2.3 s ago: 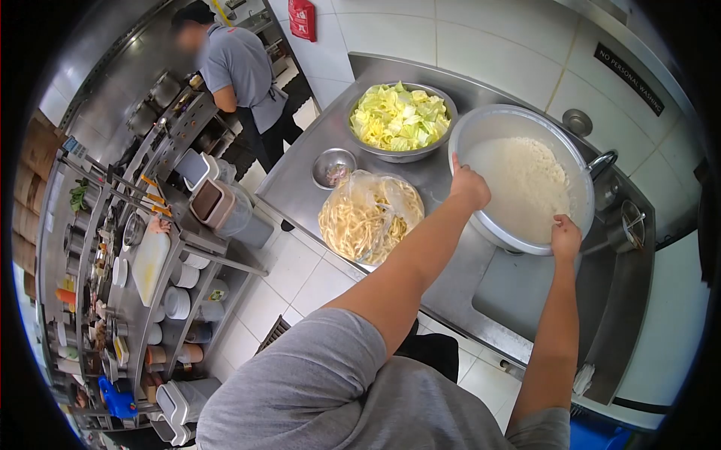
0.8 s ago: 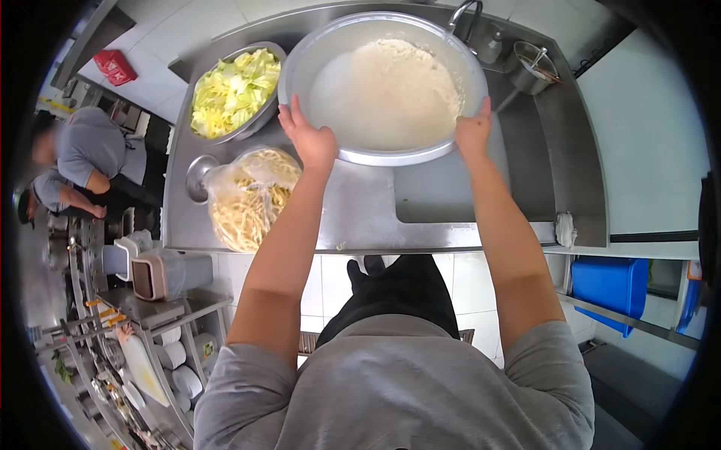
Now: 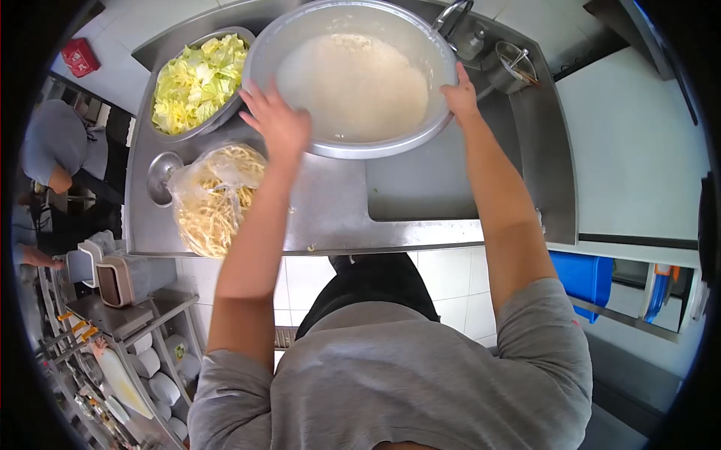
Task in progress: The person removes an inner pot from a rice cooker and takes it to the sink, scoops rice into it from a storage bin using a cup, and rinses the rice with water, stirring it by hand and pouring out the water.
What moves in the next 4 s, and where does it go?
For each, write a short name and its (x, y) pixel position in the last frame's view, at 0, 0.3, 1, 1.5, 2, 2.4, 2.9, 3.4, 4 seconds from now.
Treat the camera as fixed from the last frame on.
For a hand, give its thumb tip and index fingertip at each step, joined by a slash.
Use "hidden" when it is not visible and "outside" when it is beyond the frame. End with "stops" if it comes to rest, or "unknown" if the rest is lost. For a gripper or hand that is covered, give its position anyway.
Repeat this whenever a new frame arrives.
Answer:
large metal rice cooker inner pot: (351, 78) (351, 72) (354, 64) (355, 64) (349, 65) (345, 64) (354, 66) (354, 65) (348, 65)
left hand: (292, 110)/(266, 78) (270, 92)/(248, 69) (278, 98)/(254, 72) (276, 99)/(253, 73) (276, 100)/(252, 75) (275, 100)/(252, 77) (279, 98)/(255, 74) (281, 97)/(256, 76) (275, 100)/(252, 78)
right hand: (442, 85)/(458, 65) (423, 70)/(416, 58) (303, 101)/(307, 101) (364, 48)/(373, 46) (330, 131)/(336, 104) (327, 86)/(332, 84) (362, 108)/(360, 107) (333, 74)/(330, 76) (377, 118)/(378, 115)

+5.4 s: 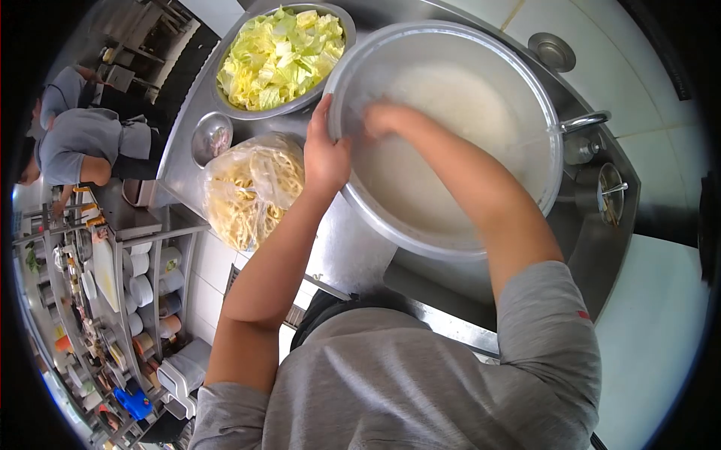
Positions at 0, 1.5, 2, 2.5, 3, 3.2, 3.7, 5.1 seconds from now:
right hand: (369, 143)/(372, 129) (405, 170)/(399, 147) (508, 135)/(512, 124) (459, 100)/(475, 109) (426, 179)/(407, 165) (479, 166)/(465, 153) (512, 123)/(510, 120) (435, 210)/(440, 215)

